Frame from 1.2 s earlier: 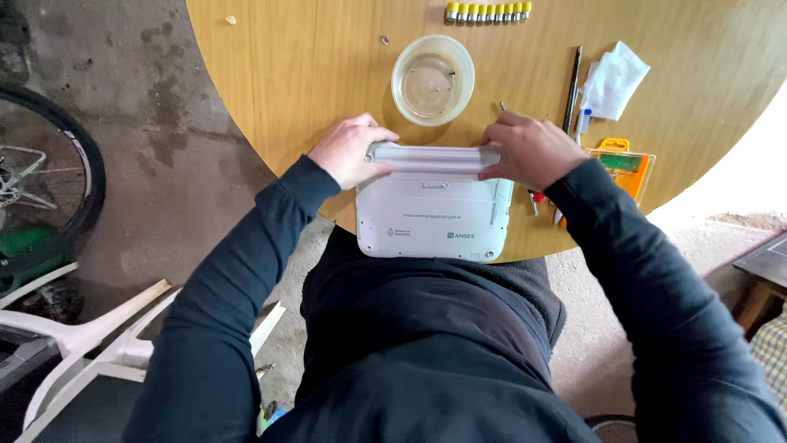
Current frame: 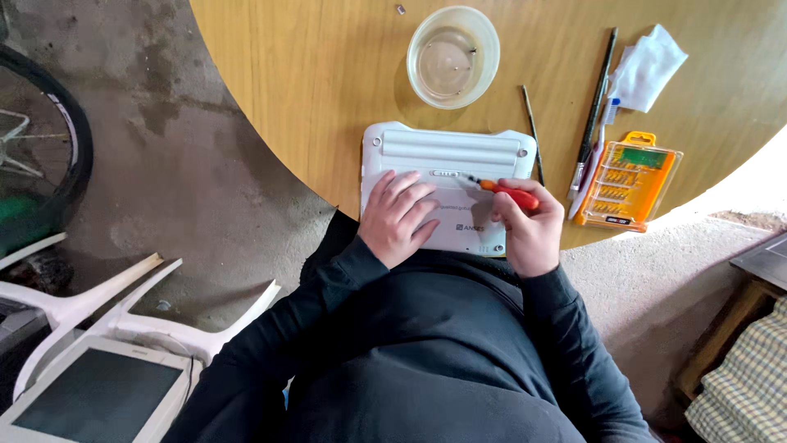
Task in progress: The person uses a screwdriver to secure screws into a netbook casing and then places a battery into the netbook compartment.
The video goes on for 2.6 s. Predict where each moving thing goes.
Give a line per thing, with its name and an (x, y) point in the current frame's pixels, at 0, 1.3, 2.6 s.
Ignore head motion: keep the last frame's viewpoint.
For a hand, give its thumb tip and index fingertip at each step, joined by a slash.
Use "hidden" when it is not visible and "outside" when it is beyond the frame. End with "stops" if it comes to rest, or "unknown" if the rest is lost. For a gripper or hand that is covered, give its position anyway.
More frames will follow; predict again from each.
red-handled screwdriver: (507, 193) (493, 187) (492, 186)
left hand: (440, 217)/(437, 202) (453, 217)/(452, 180) (456, 223)/(460, 181)
right hand: (496, 196)/(498, 182) (469, 176)/(493, 182) (472, 179)/(488, 182)

